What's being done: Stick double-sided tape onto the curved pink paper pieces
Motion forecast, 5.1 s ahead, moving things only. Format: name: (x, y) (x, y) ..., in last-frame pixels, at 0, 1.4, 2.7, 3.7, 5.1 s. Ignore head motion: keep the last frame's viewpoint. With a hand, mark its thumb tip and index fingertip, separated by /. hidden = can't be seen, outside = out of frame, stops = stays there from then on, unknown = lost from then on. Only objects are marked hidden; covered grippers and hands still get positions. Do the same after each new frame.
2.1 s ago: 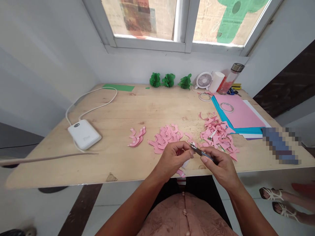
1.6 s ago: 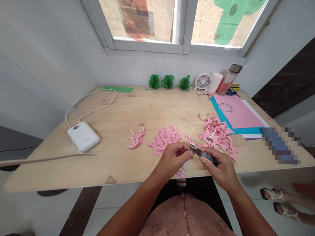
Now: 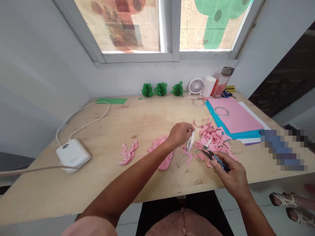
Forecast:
blue and black thread snips: (215, 158) (197, 161) (190, 163) (190, 166) (203, 160)
thin roll of double-sided tape: (190, 140) (197, 146) stops
curved pink paper piece: hidden hidden hidden (165, 178) (170, 189)
left hand: (190, 132)/(196, 133) (182, 155)/(184, 155) (176, 157)/(179, 158) (178, 155)/(178, 158) (180, 160)/(179, 164)
right hand: (211, 161)/(210, 155) (196, 163)/(196, 154) (190, 166)/(190, 156) (191, 171)/(189, 162) (201, 162)/(203, 154)

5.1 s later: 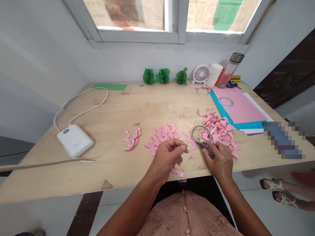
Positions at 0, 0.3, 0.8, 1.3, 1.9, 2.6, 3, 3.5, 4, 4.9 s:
curved pink paper piece: (178, 172) (178, 173) (179, 177) (179, 177) (174, 167) (176, 162) (176, 160) (178, 163) (179, 163) (178, 150)
left hand: (188, 146)/(185, 150) (189, 147)/(187, 150) (191, 151)/(189, 155) (192, 152)/(190, 156) (178, 136)/(183, 135) (182, 140)/(186, 137) (172, 159)/(182, 152) (171, 161)/(183, 158) (175, 166)/(181, 163) (176, 142)/(174, 144)
right hand: (204, 149)/(206, 142) (205, 149)/(207, 142) (196, 155)/(194, 154) (193, 153)/(194, 158) (189, 167)/(192, 171) (182, 172)/(185, 177) (186, 171)/(189, 173) (188, 171)/(191, 174) (191, 166)/(193, 168) (188, 172)/(191, 177)

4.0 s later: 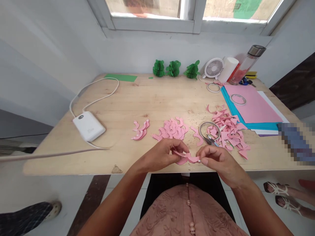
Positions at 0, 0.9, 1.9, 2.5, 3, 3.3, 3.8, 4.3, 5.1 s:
curved pink paper piece: (188, 157) (187, 144) (192, 148) (190, 151) (191, 154) (191, 152) (192, 148) stops
left hand: (183, 158)/(190, 157) (186, 135)/(184, 138) (192, 148)/(189, 138) (190, 147)/(192, 148) (197, 154)/(192, 156) (196, 149)/(192, 154) (196, 145)/(194, 149) (196, 145)/(194, 147) (197, 147)/(195, 150)
right hand: (200, 160)/(201, 162) (197, 166)/(199, 171) (201, 150)/(202, 153) (201, 151)/(201, 155) (202, 154)/(204, 157) (204, 151)/(205, 155) (197, 150)/(198, 153) (197, 148)/(197, 151) (196, 148)/(196, 151)

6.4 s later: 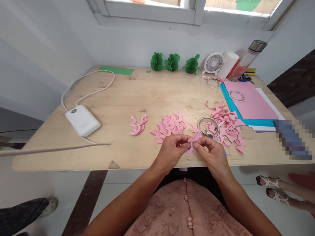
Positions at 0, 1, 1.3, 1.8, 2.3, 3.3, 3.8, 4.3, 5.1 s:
curved pink paper piece: (192, 143) (193, 142) (191, 140) (192, 143) (194, 141) (191, 152) (192, 151) (152, 144) (133, 130)
left hand: (195, 144)/(196, 142) (194, 145)/(194, 142) (194, 143)/(192, 139) (194, 145)/(194, 139) (192, 138)/(192, 138) (196, 150)/(192, 154) (192, 164)/(190, 165) (157, 143)/(158, 142) (132, 131)/(131, 129)
right hand: (194, 144)/(194, 147) (195, 143)/(193, 148) (197, 143)/(193, 147) (194, 143)/(195, 148) (195, 142)/(196, 147) (194, 144)/(194, 147) (195, 142)/(196, 146) (191, 141)/(188, 139) (191, 146)/(189, 144)

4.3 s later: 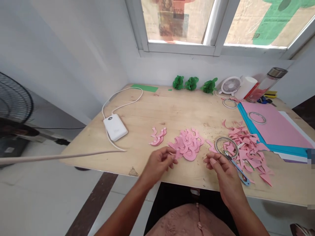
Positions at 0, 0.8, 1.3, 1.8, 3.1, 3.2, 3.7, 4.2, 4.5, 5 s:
curved pink paper piece: (172, 156) (153, 140) hidden hidden hidden hidden hidden hidden hidden hidden
small bunch of taped pink paper curves: (158, 136) (158, 136) (161, 134) (147, 133) (132, 134) stops
left hand: (178, 156)/(177, 155) (153, 142)/(151, 139) (156, 142)/(160, 139) (149, 141)/(149, 139) (161, 149)/(164, 144) (165, 151)/(168, 146) (168, 155)/(171, 149) stops
right hand: (210, 158)/(207, 157) (209, 164)/(207, 162) (212, 166)/(209, 166) (211, 169)/(207, 167) (244, 167)/(241, 164) (254, 167)/(251, 164) (233, 157)/(231, 155) (230, 154)/(225, 151) (230, 154)/(228, 155) (230, 155)/(230, 158)

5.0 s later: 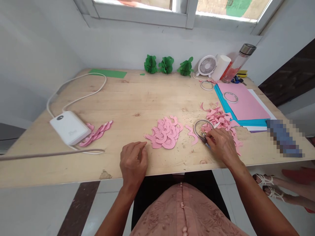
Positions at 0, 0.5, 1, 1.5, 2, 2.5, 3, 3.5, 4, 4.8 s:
curved pink paper piece: (152, 139) (156, 139) (160, 139) (160, 131) (176, 144) (176, 144) (177, 138) (177, 138) (174, 137) (169, 141)
left hand: (143, 149)/(147, 144) (161, 144)/(163, 142) (162, 141)/(160, 142) (154, 135)/(156, 137) (172, 149)/(174, 148) (173, 147)/(175, 146) (172, 145)/(173, 138) (173, 146)/(174, 141) (170, 141)/(172, 144) (166, 142)/(167, 144)
right hand: (208, 137)/(208, 139) (190, 153)/(189, 156) (185, 158)/(184, 160) (185, 156)/(184, 158) (179, 149)/(181, 149) (181, 147)/(182, 146) (180, 146)/(182, 146) (180, 146)/(181, 146) (181, 146)/(183, 147) (177, 143)/(179, 144)

